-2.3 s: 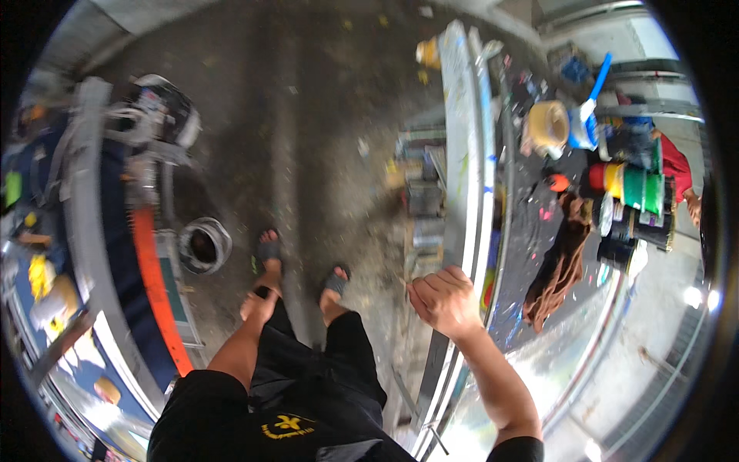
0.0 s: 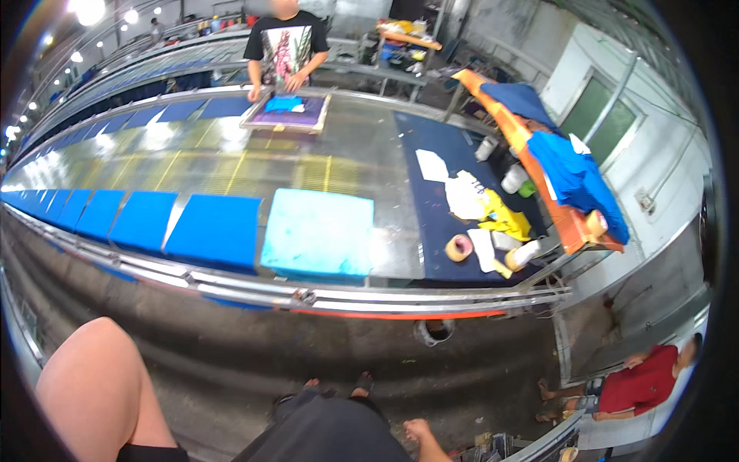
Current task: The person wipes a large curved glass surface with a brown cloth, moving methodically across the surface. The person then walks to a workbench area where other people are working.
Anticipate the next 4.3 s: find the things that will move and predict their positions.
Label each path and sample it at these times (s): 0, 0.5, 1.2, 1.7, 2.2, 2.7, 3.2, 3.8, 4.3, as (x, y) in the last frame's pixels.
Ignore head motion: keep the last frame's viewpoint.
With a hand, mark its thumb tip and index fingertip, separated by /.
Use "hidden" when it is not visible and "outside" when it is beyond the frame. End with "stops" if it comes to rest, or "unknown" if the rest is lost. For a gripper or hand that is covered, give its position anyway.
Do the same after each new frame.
right hand: (404, 422)/(404, 429) (378, 399)/(380, 401) (387, 429)/(386, 434) (398, 430)/(395, 434) (417, 385)/(415, 389) (378, 387)/(377, 389) (350, 395)/(349, 400) (330, 373)/(330, 378) (307, 351)/(306, 359)

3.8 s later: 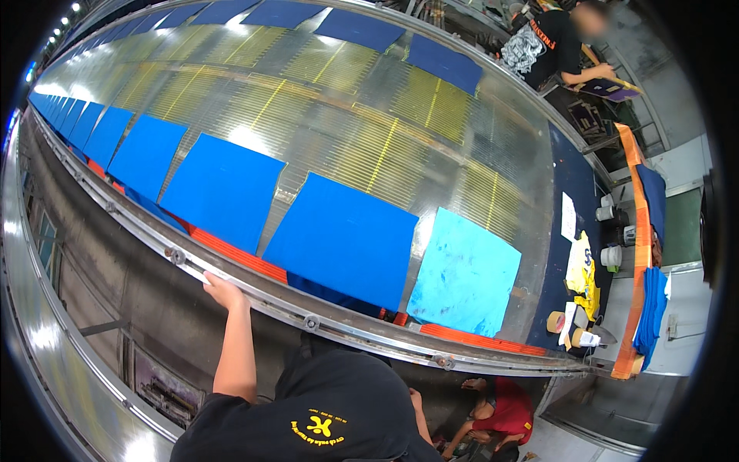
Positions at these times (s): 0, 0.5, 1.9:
left hand: (204, 272)/(209, 276) (205, 270)/(208, 272) (283, 346)/(274, 339)
right hand: (402, 387)/(399, 389) (394, 369)/(389, 375) (335, 377)/(335, 381)

